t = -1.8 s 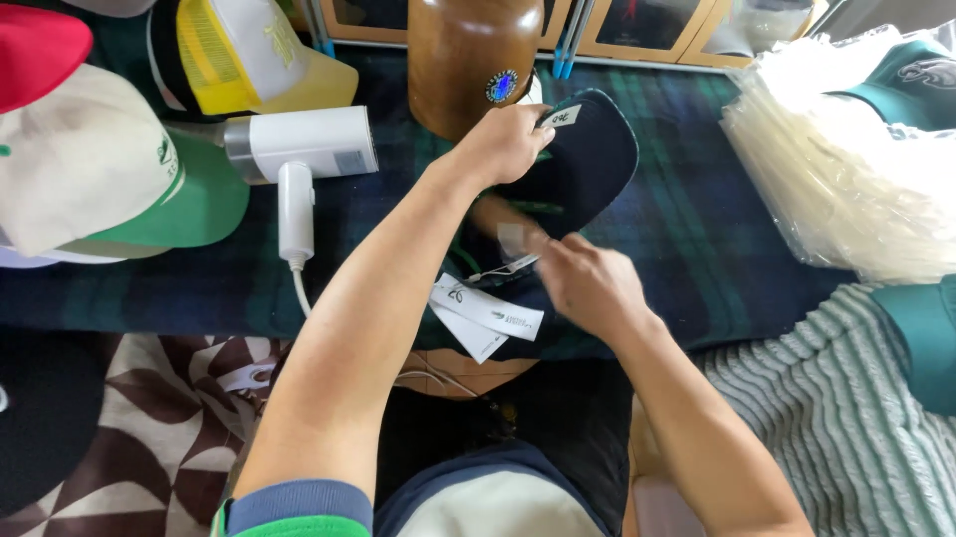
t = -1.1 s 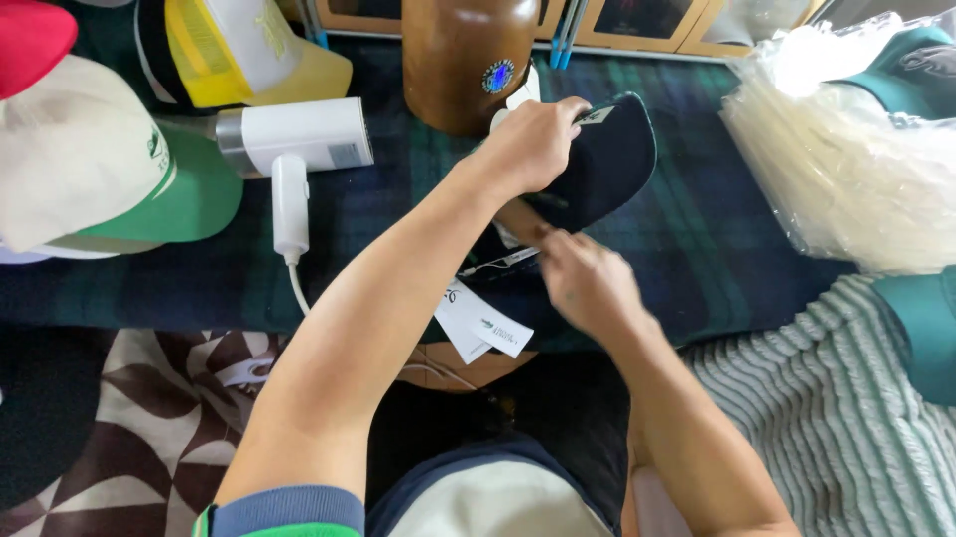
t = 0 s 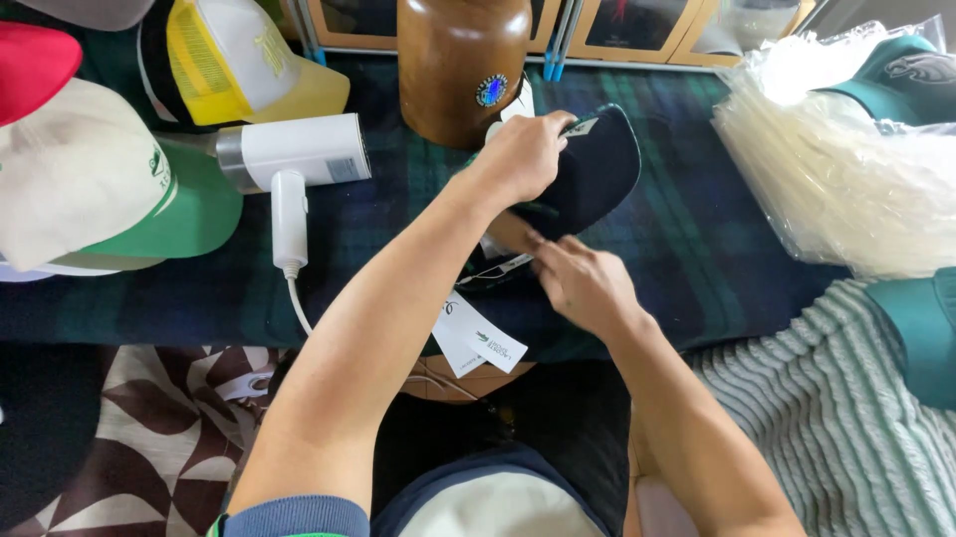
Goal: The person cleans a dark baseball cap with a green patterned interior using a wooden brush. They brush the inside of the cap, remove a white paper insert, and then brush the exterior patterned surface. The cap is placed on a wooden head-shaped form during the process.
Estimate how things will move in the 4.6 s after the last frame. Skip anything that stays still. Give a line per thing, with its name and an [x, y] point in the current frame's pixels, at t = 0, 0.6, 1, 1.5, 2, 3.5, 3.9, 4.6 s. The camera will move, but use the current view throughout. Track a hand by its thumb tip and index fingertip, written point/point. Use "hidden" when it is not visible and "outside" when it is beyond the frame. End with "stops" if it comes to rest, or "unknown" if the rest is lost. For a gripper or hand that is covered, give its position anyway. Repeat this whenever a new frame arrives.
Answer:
green patterned baseball cap: [568, 191] [552, 198] [549, 189] [545, 192] [549, 189] [470, 205] [466, 223] [459, 233]
wooden brush: [523, 239] [564, 212] [560, 206] [475, 269] [509, 231] [548, 181] [543, 202] [541, 210]
left hand: [559, 139]/[571, 123] [556, 138]/[564, 116] [552, 135]/[558, 111] [545, 139]/[552, 116] [537, 139]/[545, 116] [407, 273]/[391, 229] [412, 271]/[410, 251] [395, 274]/[384, 264]
right hand: [543, 268]/[538, 258] [586, 247]/[579, 225] [586, 247]/[575, 214] [503, 295]/[491, 265] [538, 258]/[527, 234] [568, 223]/[566, 194] [554, 235]/[562, 224] [568, 243]/[566, 221]

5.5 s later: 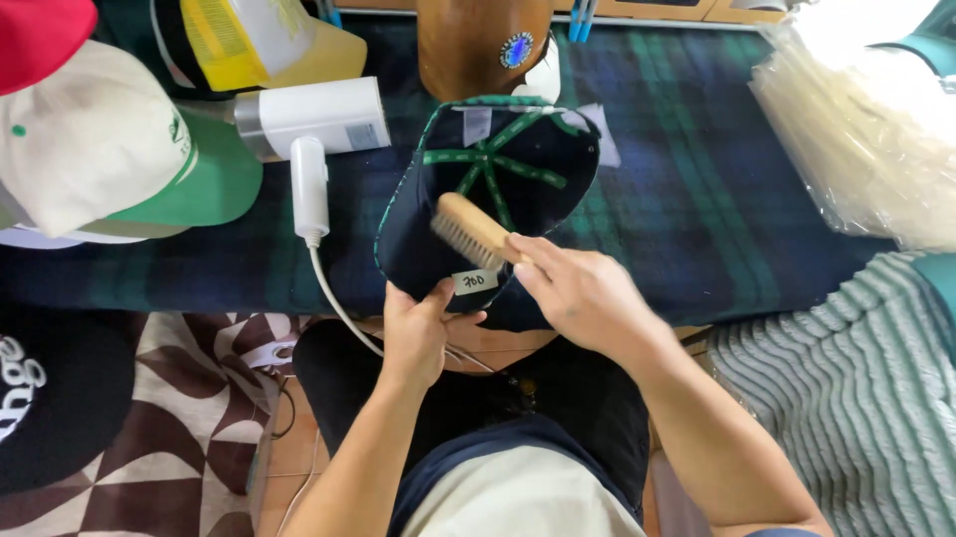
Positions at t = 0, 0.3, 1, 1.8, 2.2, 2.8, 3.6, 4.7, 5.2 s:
green patterned baseball cap: [481, 191] [485, 196] [487, 204] [482, 213] [459, 192] [507, 190] [502, 187] [521, 201] [502, 165]
wooden brush: [481, 234] [482, 224] [568, 163] [564, 185] [568, 176] [547, 176] [509, 211] [592, 132] [540, 204]
left hand: [447, 280]/[426, 253] [447, 283]/[423, 249] [450, 280]/[433, 247] [415, 274]/[412, 259] [438, 267]/[416, 239] [441, 246]/[431, 235] [467, 259]/[446, 231] [467, 252]/[451, 222] [476, 263]/[460, 216]
right hand: [526, 259]/[512, 242] [531, 232]/[534, 229] [592, 197]/[591, 173] [585, 219]/[581, 185] [592, 219]/[592, 191] [587, 229]/[578, 197] [537, 246]/[540, 234] [609, 174]/[612, 153] [557, 259]/[560, 223]

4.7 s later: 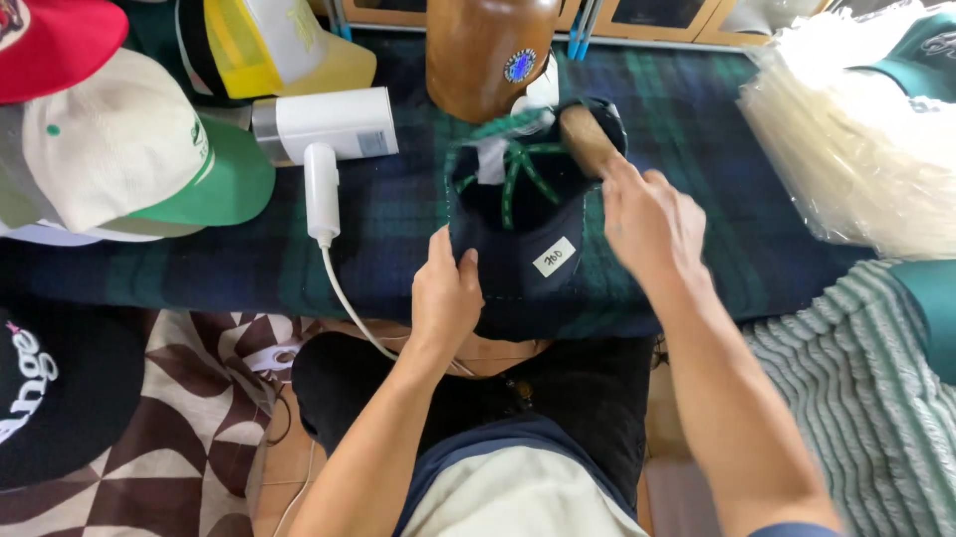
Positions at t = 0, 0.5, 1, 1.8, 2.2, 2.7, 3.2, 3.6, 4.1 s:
green patterned baseball cap: [526, 209] [508, 175] [529, 179] [528, 172] [546, 183] [552, 204] [533, 197] [515, 174] [494, 148]
wooden brush: [592, 146] [544, 212] [525, 252] [520, 267] [542, 221] [538, 218] [573, 205] [593, 203] [568, 228]
left hand: [474, 256]/[459, 228] [482, 267]/[466, 223] [491, 254]/[473, 218] [494, 272]/[474, 228] [483, 261]/[478, 217] [479, 254]/[487, 227] [490, 255]/[448, 212] [451, 193]/[431, 145] [432, 124]/[398, 67]
right hand: [608, 185]/[610, 166] [560, 263]/[562, 230] [549, 299]/[547, 270] [545, 315]/[541, 281] [580, 272]/[574, 247] [558, 250]/[561, 238] [598, 250]/[588, 222] [608, 239]/[608, 220] [593, 263]/[588, 240]

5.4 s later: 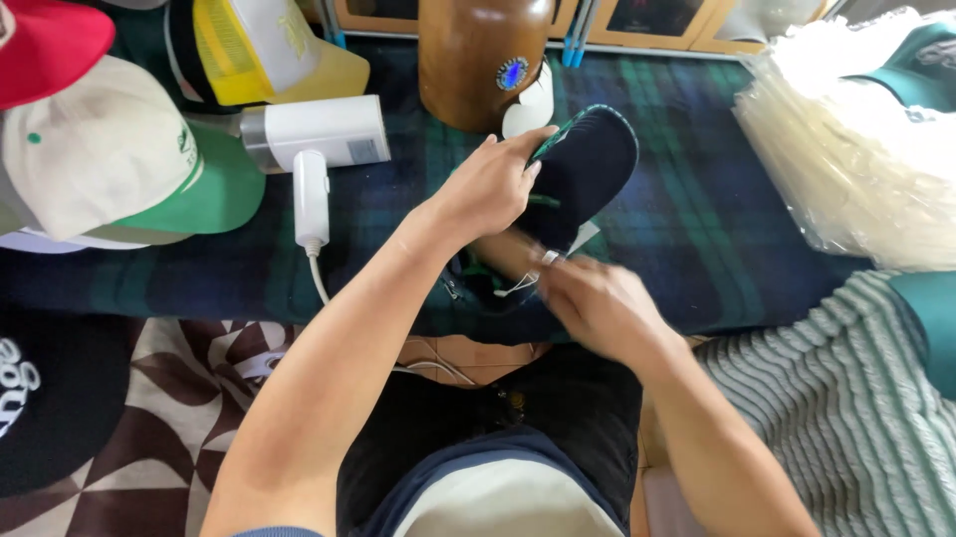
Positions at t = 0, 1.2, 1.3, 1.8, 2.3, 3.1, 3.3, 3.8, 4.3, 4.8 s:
green patterned baseball cap: [556, 201] [513, 181] [504, 172] [429, 127] [497, 166] [494, 180] [501, 177] [500, 176] [518, 207] [514, 197]
wooden brush: [515, 257] [541, 148] [692, 84] [664, 213] [653, 191] stops
white paper insert: [530, 104] [530, 104] [530, 104] [530, 104] [530, 104] [530, 104] [544, 81] [581, 17] [490, 147] [511, 185]
left hand: [536, 161]/[560, 132] [469, 190]/[453, 161] [436, 194]/[414, 176] [362, 141]/[333, 113] [499, 260]/[481, 246] [440, 224]/[439, 202] [444, 217]/[443, 195] [455, 225]/[442, 193] [399, 140]/[425, 128] [474, 151]/[481, 150]
right hand: [547, 293]/[543, 281] [577, 207]/[581, 174] [677, 145]/[692, 123] [669, 229]/[679, 220] [592, 142]/[617, 93] [565, 103]/[577, 98] [542, 111]/[558, 86] [649, 80]/[651, 61] [612, 135]/[599, 106] [561, 165]/[556, 145]

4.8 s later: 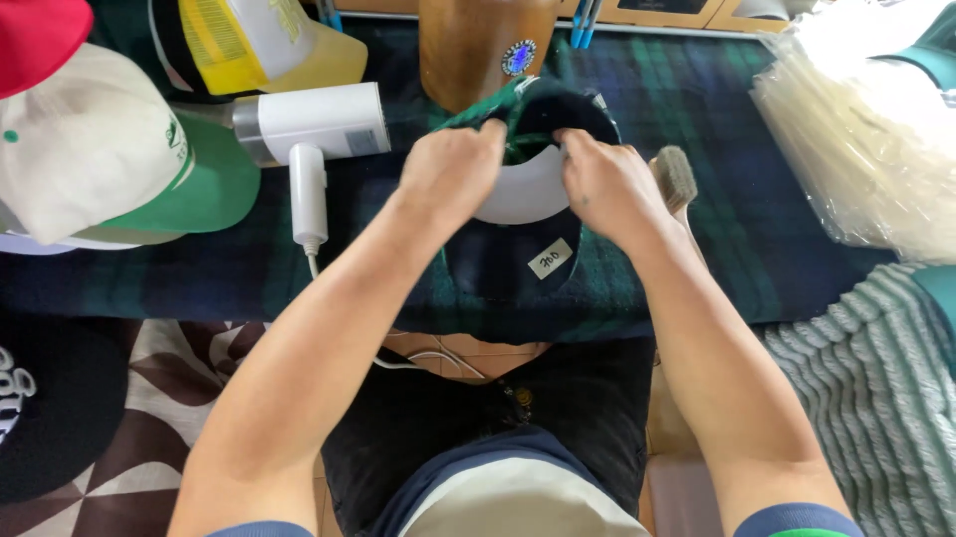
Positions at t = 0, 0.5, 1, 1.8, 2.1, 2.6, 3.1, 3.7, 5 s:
green patterned baseball cap: [523, 194] [506, 204] [504, 179] [511, 180] [511, 180] [506, 192] [512, 181] [495, 175] [491, 197]
white paper insert: [526, 191] [501, 198] [525, 170] [541, 167] [549, 163] [516, 190] [533, 191] [535, 172] [483, 207]
left hand: [480, 145]/[488, 144] [450, 172]/[457, 172] [444, 176]/[450, 166] [457, 174]/[458, 150] [461, 159]/[461, 159] [453, 167]/[458, 155] [499, 159]/[501, 162] [506, 198]/[538, 161] [453, 183]/[454, 181]
right hand: [573, 159]/[567, 138] [528, 185]/[554, 147] [438, 227]/[455, 223] [442, 230]/[448, 207] [450, 210]/[455, 198] [569, 152]/[584, 136] [559, 190]/[567, 192] [570, 173]/[562, 165] [512, 194]/[528, 183]

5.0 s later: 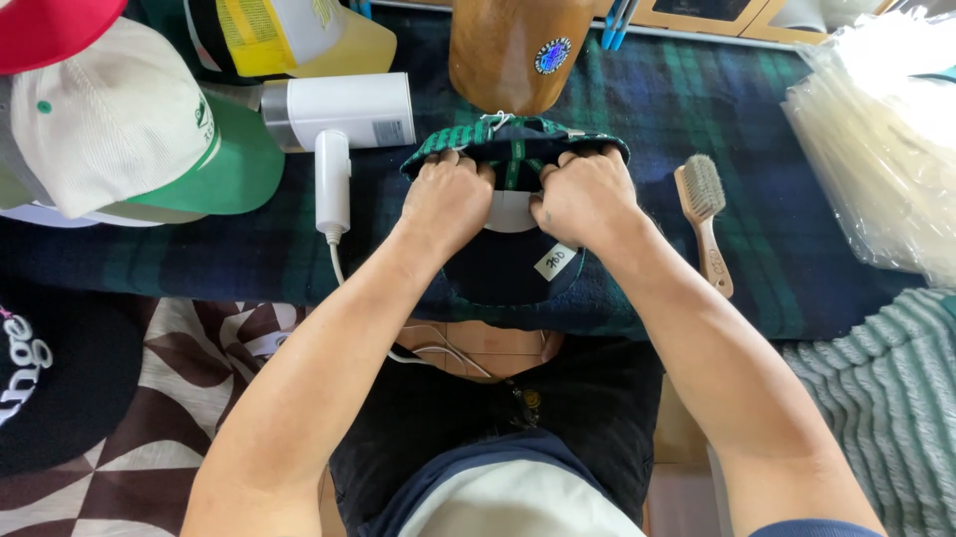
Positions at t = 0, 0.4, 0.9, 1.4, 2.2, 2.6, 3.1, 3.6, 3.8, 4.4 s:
green patterned baseball cap: [515, 201] [515, 191] [605, 119] [582, 136] [538, 9] [535, 6] [544, 87] [527, 172] [529, 164] [532, 162]
white paper insert: [511, 212] [490, 206] hidden hidden hidden hidden hidden hidden hidden hidden
wooden head-shaped form: [517, 54] [517, 54] [517, 54] [517, 54] [517, 54] [489, 56] [454, 59] [414, 225] [423, 217] [442, 225]
left hand: [478, 185]/[479, 184] [448, 184]/[415, 154] [533, 263]/[523, 219] [516, 83]/[545, 0] outside outside outside [434, 74]/[450, 64] [437, 72]/[453, 60] [449, 76]/[457, 66]
right hand: [537, 200]/[553, 189] [500, 167]/[522, 155] [673, 65]/[633, 10] [652, 42]/[637, 14] outside outside [606, 73]/[594, 69] [596, 130]/[586, 121] [604, 130]/[594, 122] [605, 113]/[598, 97]

